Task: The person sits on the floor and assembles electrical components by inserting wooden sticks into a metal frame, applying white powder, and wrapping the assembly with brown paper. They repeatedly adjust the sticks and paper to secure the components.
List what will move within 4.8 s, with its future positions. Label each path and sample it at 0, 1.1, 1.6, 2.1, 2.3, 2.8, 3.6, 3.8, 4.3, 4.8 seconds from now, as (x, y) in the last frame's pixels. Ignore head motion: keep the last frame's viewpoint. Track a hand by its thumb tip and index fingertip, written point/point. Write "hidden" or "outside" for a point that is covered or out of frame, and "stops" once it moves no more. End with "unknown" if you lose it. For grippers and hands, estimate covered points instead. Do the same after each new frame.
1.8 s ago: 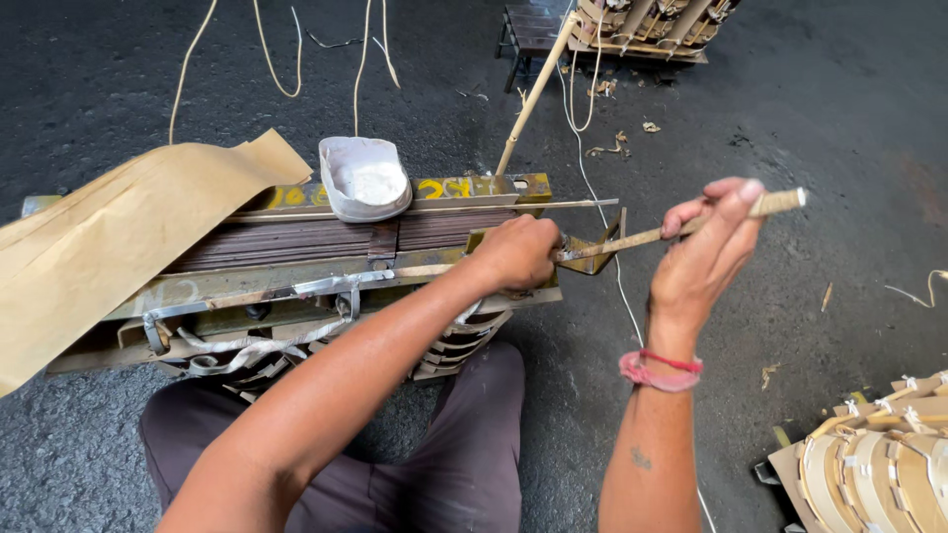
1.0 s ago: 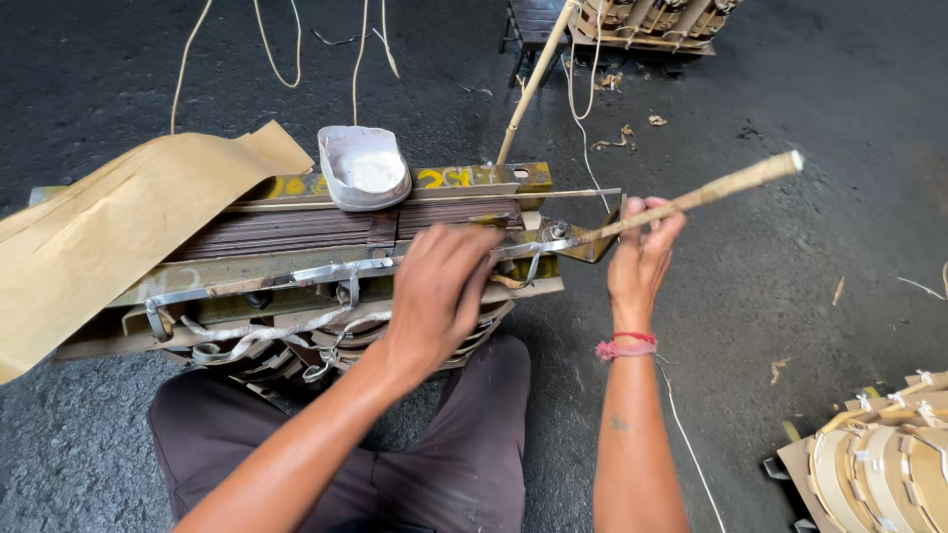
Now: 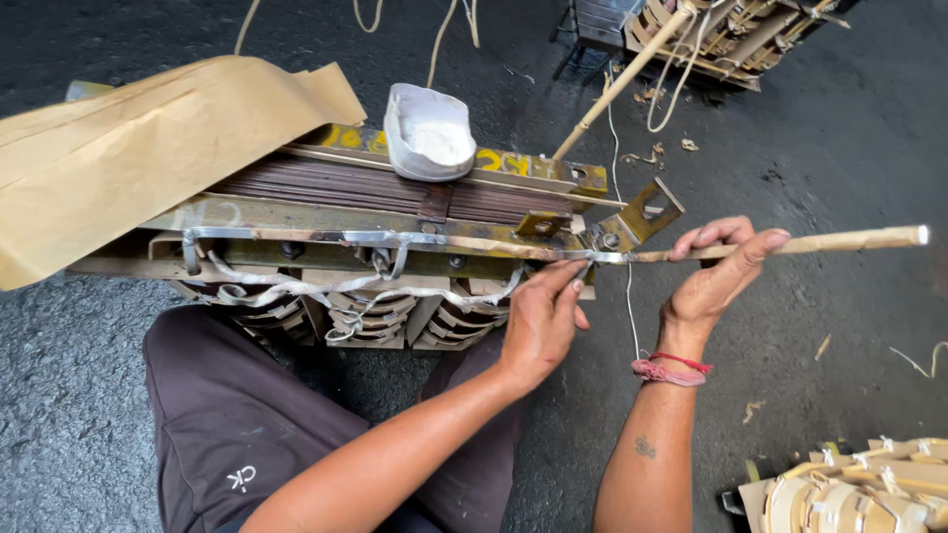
paper-wrapped lead rod: (776, 247) hidden hidden (687, 278) stops
brown paper strip: (163, 163) (163, 163) (163, 163) (163, 163) (163, 163) (163, 163) (163, 163) (163, 163) (189, 212) (68, 359)
left hand: (578, 282)/(586, 259) (192, 378)/(217, 369) (246, 341)/(226, 314) (357, 351)/(352, 331) (371, 358)/(363, 331) (337, 370)/(334, 353) (263, 350)/(271, 358) (214, 387)/(196, 356) (163, 423)/(172, 401) outside/(72, 385)
right hand: (784, 251)/(708, 248) (386, 355)/(395, 344) (432, 414)/(440, 411) (457, 433)/(466, 442) (472, 426)/(480, 437) (449, 323)/(445, 341) (401, 352)/(411, 369) (329, 363)/(351, 358) (146, 308)/(162, 302) (131, 515)/(131, 495)

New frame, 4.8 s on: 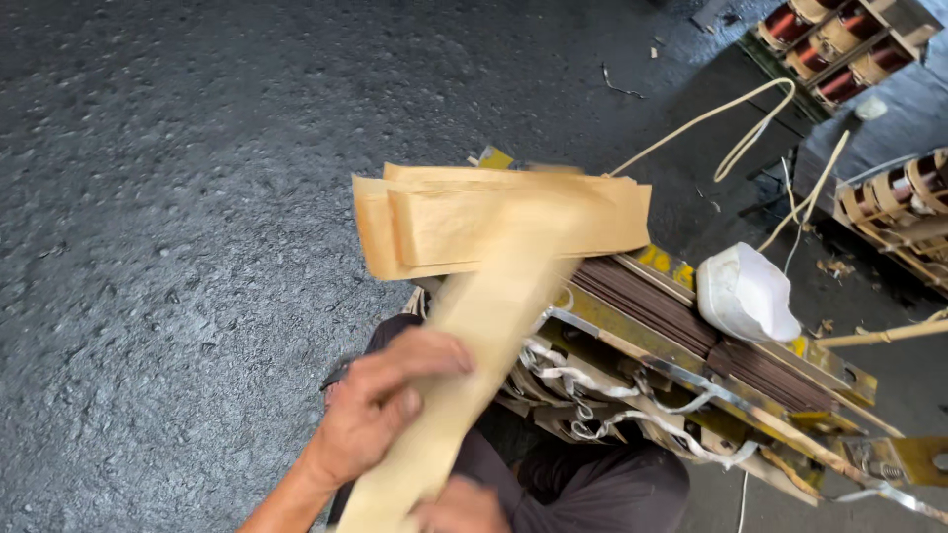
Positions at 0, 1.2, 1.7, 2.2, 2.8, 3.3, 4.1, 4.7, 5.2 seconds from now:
brown paper strip: (471, 348) (410, 446) (435, 454) (489, 485) (558, 518) (534, 497) (525, 492) (522, 364) (513, 401)
left hand: (428, 395)/(463, 370) (370, 423)/(384, 415) (564, 510)/(576, 411) (578, 412)/(604, 442) (623, 414)/(623, 435) (600, 401)/(607, 418) (589, 399)/(593, 420) (571, 253)/(602, 271) (589, 254)/(604, 285)
right hand: (411, 485)/(432, 472) outside/(482, 440) (590, 451)/(609, 452) (614, 380)/(639, 347) (666, 398)/(701, 355) (675, 354)/(657, 347) (643, 369)/(639, 353) (459, 421)/(454, 413) (629, 361)/(639, 289)

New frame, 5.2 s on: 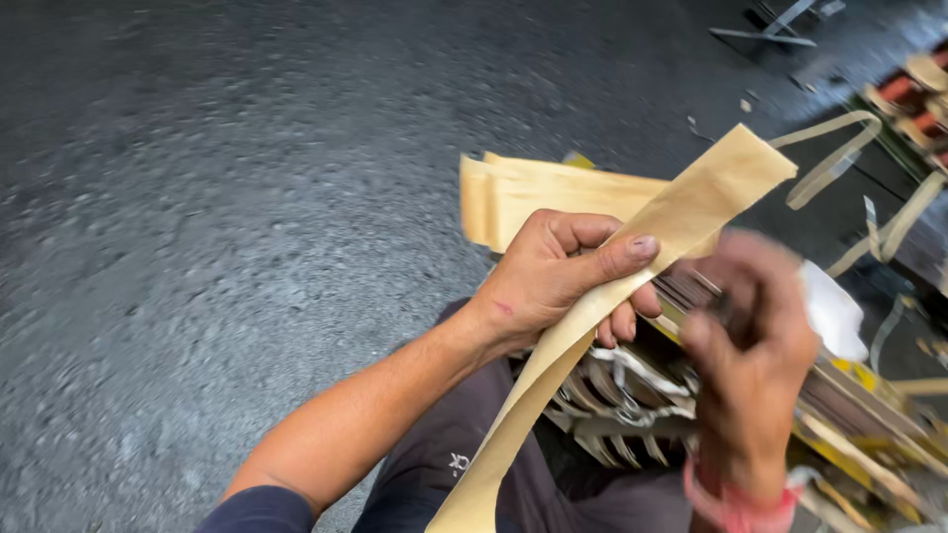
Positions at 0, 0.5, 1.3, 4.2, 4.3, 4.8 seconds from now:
white plastic container: (829, 311) (829, 311) (829, 311) (829, 311) (829, 311) (796, 333)
brown paper strip: (555, 355) (640, 343) (664, 294) hidden hidden (702, 337)
left hand: (637, 238)/(650, 272) (640, 322)/(659, 363) (554, 373)/(564, 417) (600, 400)/(600, 388) (621, 390)/(621, 376) (739, 327)/(740, 306)
right hand: (666, 344)/(683, 282) (784, 182)/(761, 198) (779, 168)/(781, 173) (771, 401)/(827, 337) (769, 392)/(828, 325) (759, 399)/(851, 328)

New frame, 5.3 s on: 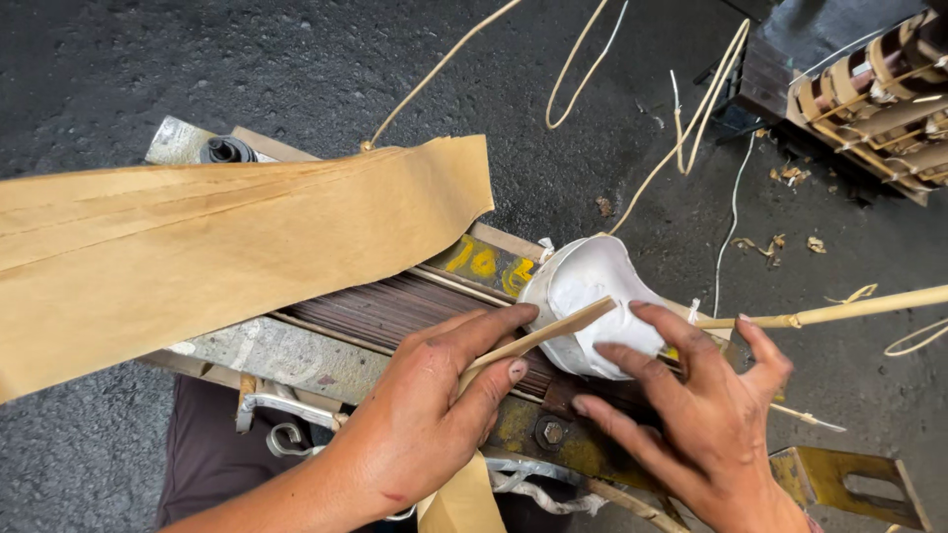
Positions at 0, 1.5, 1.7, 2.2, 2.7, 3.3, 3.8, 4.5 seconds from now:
brown paper strip: (474, 407) (355, 496) (332, 469) (358, 481) outside outside outside outside
left hand: (518, 363)/(531, 303) (340, 483)/(401, 450) (325, 474)/(372, 442) (353, 485)/(395, 460) outside outside outside outside
right hand: (594, 412)/(609, 353) (568, 414)/(625, 311) (535, 429)/(588, 281) (588, 390)/(614, 359) outside/(604, 472) outside/(356, 513) (296, 425)/(319, 359) (291, 468)/(349, 379)

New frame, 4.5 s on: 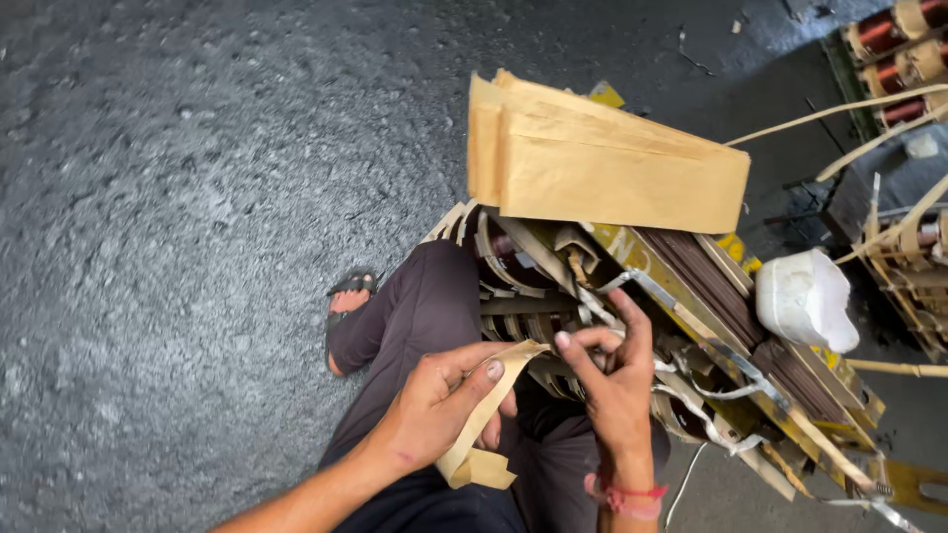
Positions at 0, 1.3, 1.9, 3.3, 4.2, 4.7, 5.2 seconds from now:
white plastic container: (806, 301) (786, 287) (805, 304) stops
brown paper strip: (471, 429) hidden hidden (560, 412) (513, 406) (484, 373) (474, 365)
left hand: (497, 366)/(529, 352) (535, 389)/(555, 390) (592, 386)/(611, 387) (580, 280)/(602, 250) (568, 306)/(577, 265) (552, 266)/(553, 258) (536, 273)/(550, 259)
right hand: (570, 333)/(619, 289) (756, 322)/(777, 307) (791, 346)/(865, 338) (601, 320)/(601, 313) (554, 314)/(578, 311) (533, 301)/(549, 294) (521, 310)/(525, 310)

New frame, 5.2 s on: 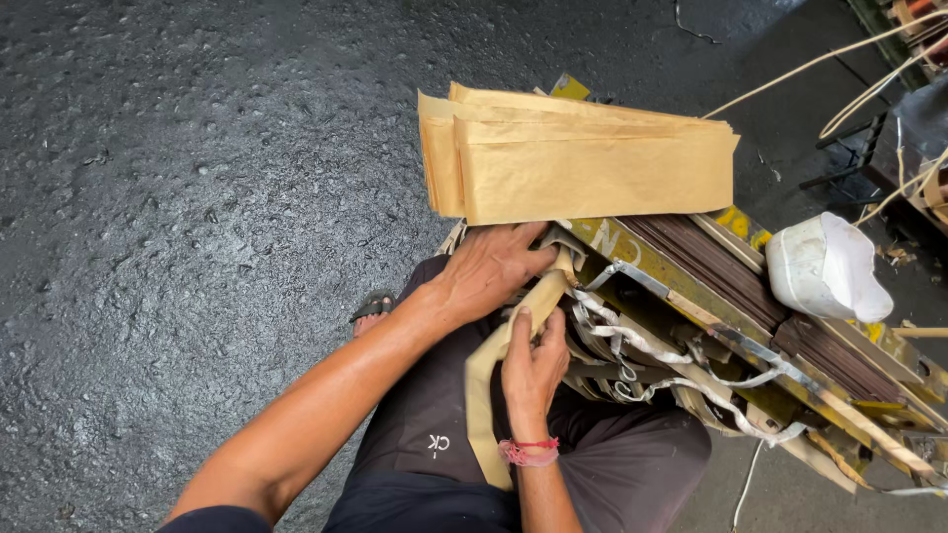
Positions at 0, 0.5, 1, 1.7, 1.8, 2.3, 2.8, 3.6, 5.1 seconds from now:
brown paper strip: (480, 370) (484, 370) (490, 370) (483, 373) (487, 373) (507, 390) (551, 401) (566, 401) (488, 377)
left hand: (531, 270)/(543, 255) (535, 266)/(544, 252) (534, 272)/(549, 245) (529, 281)/(560, 251) (535, 273)/(563, 244) (532, 280)/(573, 256) (564, 278)/(601, 249) (597, 272)/(641, 255) (541, 286)/(550, 269)
right hand: (522, 309)/(529, 308) (531, 303)/(531, 308) (531, 301)/(532, 312) (525, 307)/(528, 315) (525, 308)/(528, 316) (530, 331)/(536, 341) (554, 384)/(544, 379) (571, 350)/(577, 343) (533, 307)/(538, 309)

